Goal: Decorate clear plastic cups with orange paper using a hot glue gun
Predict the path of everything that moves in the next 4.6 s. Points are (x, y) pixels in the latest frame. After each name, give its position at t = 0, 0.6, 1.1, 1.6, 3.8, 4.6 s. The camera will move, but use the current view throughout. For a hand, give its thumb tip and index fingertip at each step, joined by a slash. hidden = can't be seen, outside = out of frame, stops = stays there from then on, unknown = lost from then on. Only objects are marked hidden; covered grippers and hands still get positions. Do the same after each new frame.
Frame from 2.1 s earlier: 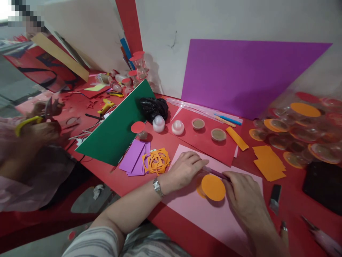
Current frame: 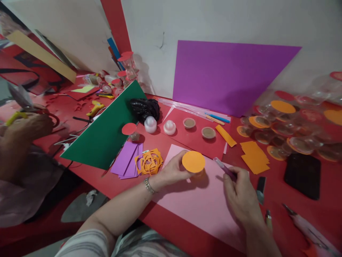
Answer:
clear plastic cup hourglass with orange paper discs: (194, 165) (198, 170) (201, 177) (203, 181) (206, 183) (205, 184)
purple marker pen: (227, 170) (220, 169) (221, 170) (215, 172) (249, 201) (232, 193)
left hand: (201, 176)/(196, 160) (194, 174)/(195, 164) (198, 182)/(198, 173) (202, 176)/(202, 159) (208, 193)/(204, 184) (210, 195)/(203, 183)
right hand: (226, 174)/(226, 170) (222, 174)/(217, 171) (222, 174)/(218, 171) (219, 178)/(215, 169) (230, 193)/(232, 193) (220, 184)/(219, 184)

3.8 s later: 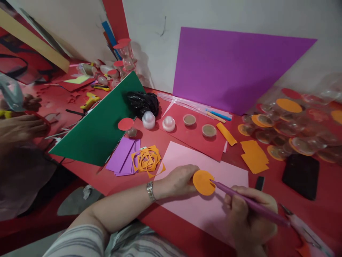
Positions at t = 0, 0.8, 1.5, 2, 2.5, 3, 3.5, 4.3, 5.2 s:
purple marker pen: (248, 203) (231, 195) (236, 198) (227, 195) (227, 204) (243, 202) (246, 202) (238, 200) (234, 197)
right hand: (229, 194)/(230, 194) (220, 185)/(218, 184) (222, 188)/(220, 188) (217, 188)/(214, 185) (215, 196)/(213, 198) (228, 191)/(226, 196) (229, 192)/(229, 190) (224, 189)/(223, 190) (222, 188)/(219, 188)

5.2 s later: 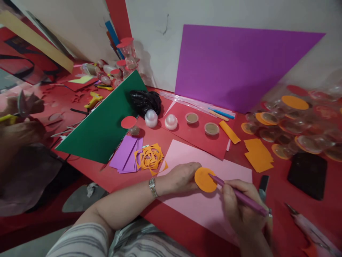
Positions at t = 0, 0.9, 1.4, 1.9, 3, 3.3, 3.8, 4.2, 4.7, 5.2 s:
purple marker pen: (238, 193) (250, 201) (245, 196) (231, 190) (239, 199) (245, 194) (245, 193) (241, 191) (230, 199) (245, 201)
right hand: (225, 185)/(223, 185) (233, 189)/(231, 197) (231, 187)/(229, 190) (219, 183)/(217, 182) (224, 189)/(223, 194) (229, 184)/(229, 186) (230, 183)/(229, 186) (227, 182)/(225, 183) (218, 191)/(215, 194) (231, 189)/(229, 198)

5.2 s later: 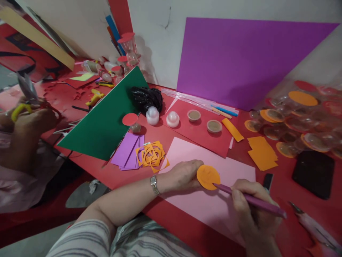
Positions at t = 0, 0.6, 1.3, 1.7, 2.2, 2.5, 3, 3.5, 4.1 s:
purple marker pen: (248, 198) (230, 186) (248, 196) (256, 193) (241, 186) (237, 182) (230, 175) (232, 172) (233, 161)
left hand: (214, 191)/(205, 178) (210, 189)/(206, 177) (212, 189)/(205, 178) (186, 172)/(191, 155) (191, 147)/(187, 146) (185, 137)/(181, 143) (182, 154)/(181, 144) (194, 167)/(197, 153) (208, 180)/(210, 169)
right hand: (234, 187)/(232, 195) (218, 179)/(216, 178) (231, 186)/(231, 194) (239, 183)/(240, 183) (238, 187)/(229, 177) unknown

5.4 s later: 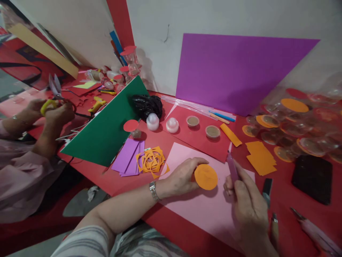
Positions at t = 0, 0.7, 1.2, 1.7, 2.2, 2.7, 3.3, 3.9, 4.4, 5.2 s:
purple marker pen: (233, 168) (250, 184) (238, 194) (234, 193) (226, 199) (237, 204) (239, 199) (232, 198) (237, 202) (234, 191)
left hand: (208, 187)/(208, 164) (210, 191)/(207, 172) (216, 198)/(210, 179) (215, 198)/(210, 179) (217, 200)/(211, 184) (217, 200)/(211, 182) (217, 199)/(211, 180) (217, 200)/(212, 183) (216, 200)/(210, 181) (212, 196)/(209, 178)
right hand: (234, 179)/(232, 164) (237, 182)/(240, 179) (226, 190)/(225, 184) (223, 188)/(220, 184) (217, 194)/(213, 190) (227, 195)/(221, 196) (228, 191)/(223, 191) (223, 191)/(218, 191) (227, 193)/(222, 197) (224, 186)/(220, 183)

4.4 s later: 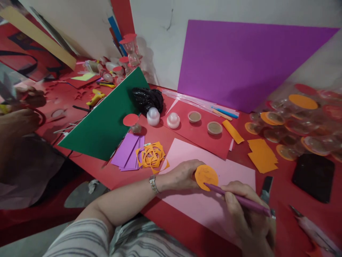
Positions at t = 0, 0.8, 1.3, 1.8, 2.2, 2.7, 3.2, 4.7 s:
purple marker pen: (237, 198) (234, 187) (278, 187) (258, 189) (246, 188) (251, 185) (244, 194) (241, 194)
left hand: (216, 197)/(209, 177) (211, 192)/(209, 175) (208, 191)/(206, 174) (208, 192)/(205, 174) (210, 193)/(205, 175) (209, 191)/(205, 174) (210, 186)/(206, 171) (211, 194)/(208, 175)
right hand: (227, 189)/(222, 193) (224, 183)/(220, 179) (269, 183)/(271, 181) (253, 184)/(247, 180) (239, 179)/(235, 181) (242, 180)/(242, 178) (231, 186)/(231, 183) (228, 185)/(227, 186)

